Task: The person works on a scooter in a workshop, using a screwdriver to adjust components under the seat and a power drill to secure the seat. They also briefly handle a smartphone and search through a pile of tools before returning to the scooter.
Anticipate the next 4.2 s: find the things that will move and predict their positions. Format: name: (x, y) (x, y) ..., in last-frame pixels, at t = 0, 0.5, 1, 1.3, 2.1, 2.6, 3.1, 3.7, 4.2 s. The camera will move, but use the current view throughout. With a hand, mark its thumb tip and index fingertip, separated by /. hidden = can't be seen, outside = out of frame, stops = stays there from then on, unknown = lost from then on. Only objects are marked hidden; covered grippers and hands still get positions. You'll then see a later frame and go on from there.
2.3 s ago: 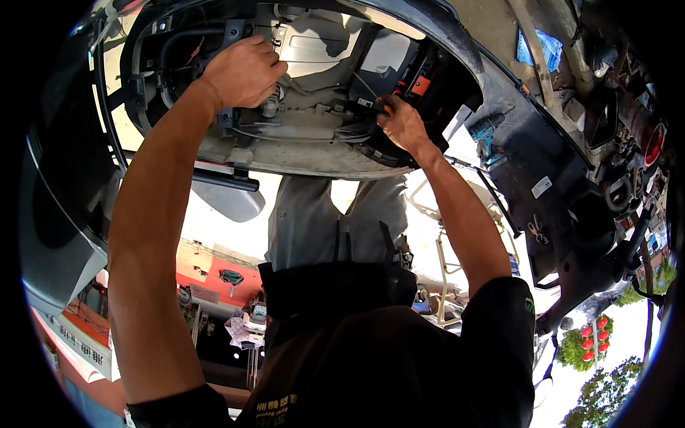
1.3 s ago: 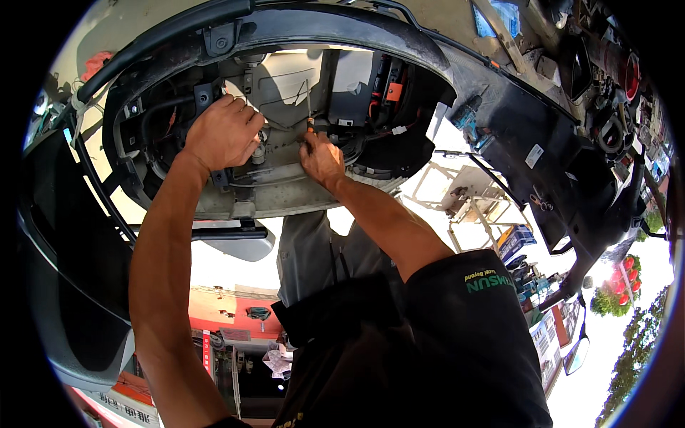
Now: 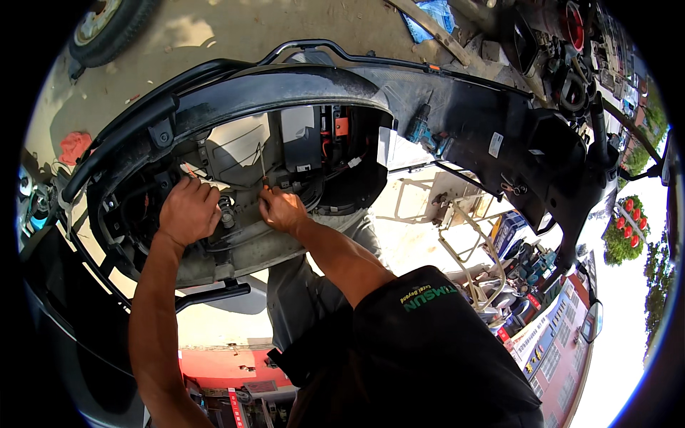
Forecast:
left hand: (213, 207)/(210, 199) (215, 207)/(210, 197) (215, 209)/(209, 197) (212, 208)/(209, 198) (211, 207)/(208, 199) (213, 207)/(210, 198) (215, 207)/(209, 202) (223, 206)/(213, 202) (222, 205)/(220, 189)

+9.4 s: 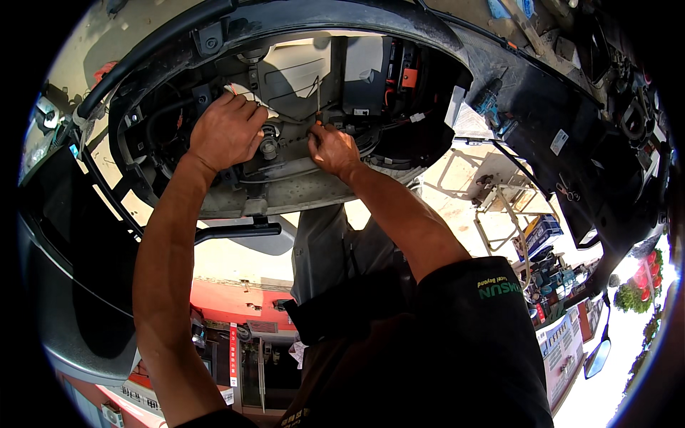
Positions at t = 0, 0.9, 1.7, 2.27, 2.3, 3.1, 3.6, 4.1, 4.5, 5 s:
orange-handled screwdriver: (318, 113) (319, 113) (320, 113) (320, 114) (320, 114) (321, 113) (336, 107) (434, 170) (414, 220) (409, 207)
left hand: (256, 131)/(260, 116) (258, 132)/(260, 114) (257, 132)/(259, 114) (258, 132)/(259, 115) (258, 133)/(259, 115) (258, 132)/(257, 117) (264, 121)/(261, 112) (259, 117)/(256, 107) (295, 115)/(298, 79) (362, 249)/(361, 236)
right hand: (311, 140)/(312, 133) (311, 140)/(312, 133) (311, 139)/(312, 133) (311, 139)/(311, 133) (311, 139)/(311, 133) (312, 138)/(313, 131) (322, 134)/(324, 126) (426, 207)/(442, 184) (408, 243)/(405, 244) (412, 228)/(409, 226)

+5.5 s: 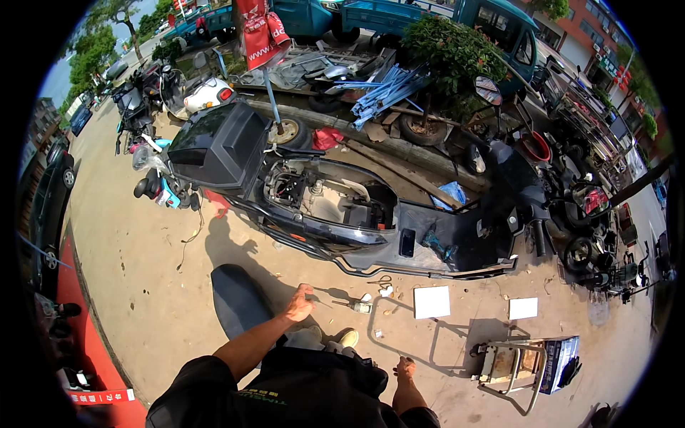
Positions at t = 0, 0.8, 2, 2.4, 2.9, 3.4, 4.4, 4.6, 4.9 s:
orange-handled screwdriver: (407, 361) hidden (330, 366) (330, 366) hidden hidden hidden hidden hidden
black scooter seat with storage bucket: (242, 305) (242, 305) (242, 305) (242, 305) (242, 305) (242, 305) (239, 325) (218, 331) (236, 331)
left hand: (311, 297)/(310, 290) (299, 284)/(318, 282) (237, 416)/(237, 420) (234, 411)/(237, 410) (246, 372)/(249, 372) (273, 376)/(288, 378) (217, 412)/(224, 409) (167, 389)/(180, 388) (129, 330)/(143, 329)
right hand: (401, 356)/(403, 357) (298, 286)/(299, 278) (381, 392)/(385, 394) (320, 347)/(323, 347) (305, 321)/(310, 319) (252, 257)/(255, 254) (266, 262)/(269, 268) (283, 278)/(285, 284) (339, 305)/(331, 308)

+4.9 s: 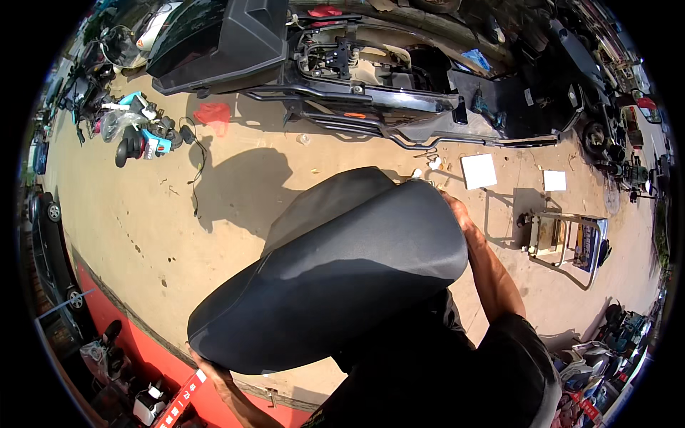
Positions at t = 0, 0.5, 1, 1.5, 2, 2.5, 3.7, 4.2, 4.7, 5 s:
black scooter seat with storage bucket: (337, 273) (426, 218) (435, 124) (413, 62) (414, 46) (413, 46) (388, 71) (395, 61) outside (529, 41)
left hand: (186, 346)/(198, 331) (180, 194)/(209, 188) (211, 58)/(236, 61) (200, 30)/(220, 38) outside/(239, 15) outside/(275, 17) (273, 41)/(278, 61) (292, 14)/(293, 34) outside (463, 38)/(457, 38)
right hand: (439, 189)/(427, 195) (524, 214)/(512, 209) (540, 172)/(529, 167) (527, 119)/(516, 116) (495, 81)/(485, 81) (483, 67)/(471, 68) (461, 83)/(453, 90) (470, 99)/(466, 101) (533, 51)/(528, 51) (586, 65)/(588, 69)

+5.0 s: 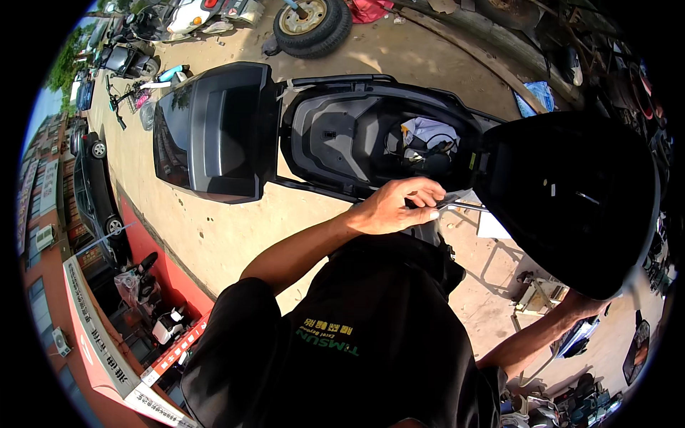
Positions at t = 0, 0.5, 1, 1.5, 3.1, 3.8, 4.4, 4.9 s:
black scooter seat with storage bucket: (562, 198) (565, 199) (563, 200) (567, 199) (549, 192) (543, 194) (526, 183) (526, 183)
pale lavender cloth: (430, 132) (430, 132) (430, 132) (430, 132) (430, 132) (430, 132) (429, 136) (401, 121)
black charger with cable: (430, 160) (430, 160) (430, 160) (430, 160) (430, 160) (430, 160) (430, 160) (399, 141)
left hand: (436, 216)/(442, 197) (321, 153)/(312, 141) (335, 169)/(330, 153) (333, 170)/(327, 158) (334, 149)/(330, 138) (383, 82)/(374, 81) (380, 79)/(374, 80) (377, 79)/(374, 79)
right hand: (609, 269)/(616, 261) (611, 281)/(624, 281) (615, 275)/(623, 281) (604, 278)/(617, 283) (520, 239)/(525, 243) (416, 179)/(418, 176) (443, 144)/(456, 137) (399, 137)/(400, 133)

